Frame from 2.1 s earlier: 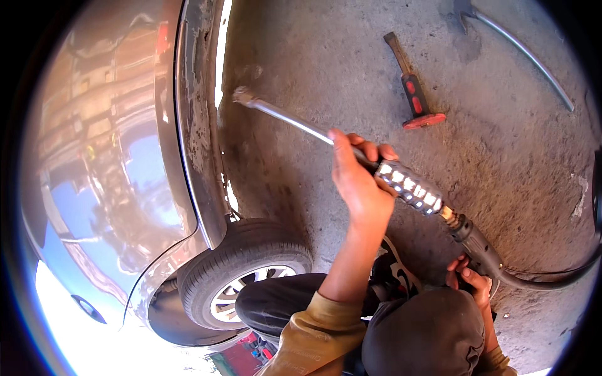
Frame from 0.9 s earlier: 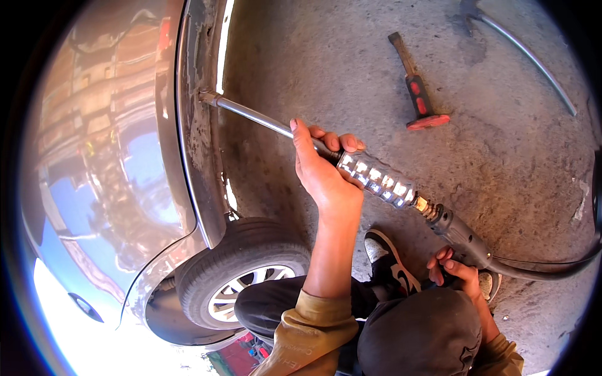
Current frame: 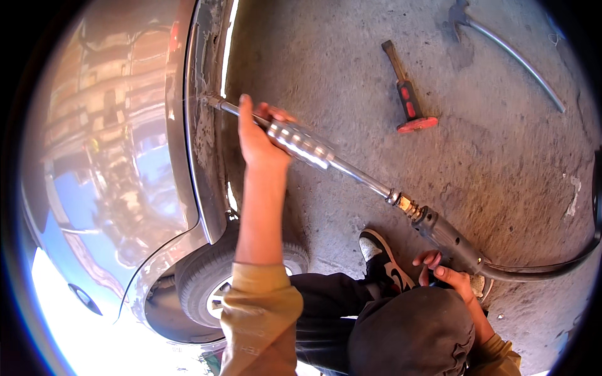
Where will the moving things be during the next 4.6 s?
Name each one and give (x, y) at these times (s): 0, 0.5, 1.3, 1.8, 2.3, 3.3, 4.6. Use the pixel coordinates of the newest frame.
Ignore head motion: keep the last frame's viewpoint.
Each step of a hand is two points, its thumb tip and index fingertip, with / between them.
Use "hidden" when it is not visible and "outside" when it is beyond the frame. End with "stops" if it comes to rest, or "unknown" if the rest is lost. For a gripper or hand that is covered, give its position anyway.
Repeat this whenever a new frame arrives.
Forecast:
slide hammer dent puller welding gun: (353, 172) (357, 179) (398, 191) (361, 180) (358, 165) (354, 166) (395, 184)
left hand: (242, 96)/(261, 109) (314, 127)/(320, 137) (322, 144)/(357, 150) (284, 144)/(318, 144) (282, 130)/(317, 132) (277, 130)/(311, 133) (357, 133)/(365, 145)
right hand: (438, 269)/(430, 261) (437, 268)/(431, 260) (461, 270)/(456, 264) (446, 256)/(439, 252) (443, 248)/(434, 235) (437, 245)/(430, 234) (456, 273)/(451, 260)

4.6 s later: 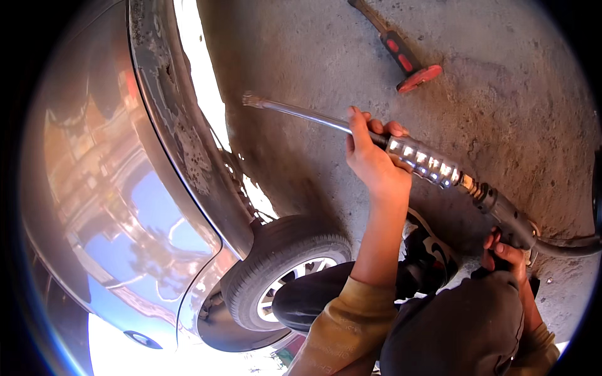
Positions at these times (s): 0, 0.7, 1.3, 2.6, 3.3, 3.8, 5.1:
slide hammer dent puller welding gun: (414, 157) (367, 158) (369, 165) (363, 162) (368, 165) (363, 160) (371, 182)
left hand: (352, 109)/(367, 119) (289, 123)/(309, 130) (288, 130)/(310, 137) (276, 125)/(300, 137) (298, 124)/(310, 138) (306, 123)/(313, 131) (255, 172)/(290, 175)
right hand: (500, 246)/(494, 229) (476, 230)/(466, 215) (479, 236)/(469, 219) (476, 235)/(467, 218) (481, 240)/(469, 220) (479, 238)/(467, 219) (484, 249)/(488, 234)

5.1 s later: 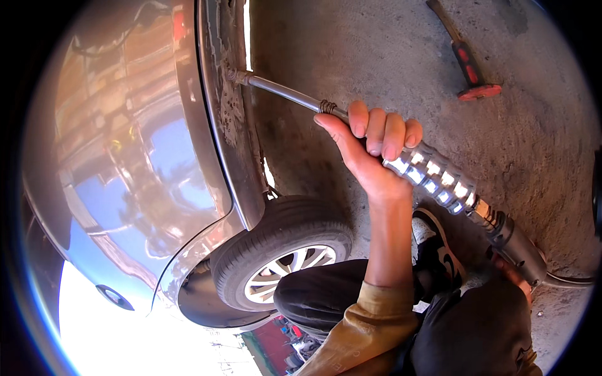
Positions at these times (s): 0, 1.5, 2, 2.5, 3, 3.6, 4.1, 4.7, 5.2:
slide hammer dent puller welding gun: (421, 171) (428, 172) (427, 175) (429, 184) (418, 172) (467, 172) (423, 181) stops
left hand: (313, 127)/(355, 140) (350, 118)/(372, 134) (347, 114)/(368, 133) (334, 115)/(356, 135) (304, 96)/(324, 114) (408, 101)/(423, 117) (353, 124)/(367, 137) (352, 120)/(368, 137) (341, 120)/(362, 135)
right hand: (498, 263)/(503, 250) (499, 265)/(497, 248) (500, 264)/(497, 249) (493, 268)/(495, 256) (500, 265)/(494, 253) (516, 271)/(511, 257) (496, 269)/(492, 259) (497, 269)/(496, 259) (495, 272)/(495, 264)

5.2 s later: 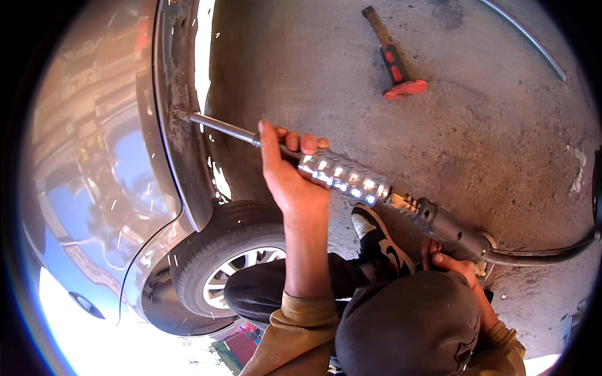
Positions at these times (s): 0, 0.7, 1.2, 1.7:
slide hammer dent puller welding gun: (340, 176) (332, 172) (368, 178) (347, 173)
left hand: (262, 125)/(281, 137) (201, 105)/(221, 112) (288, 129)/(314, 137) (261, 132)/(289, 138)
right hand: (436, 259)/(436, 251) (435, 261)/(430, 251) (452, 260)/(449, 250) (439, 252)/(438, 243)

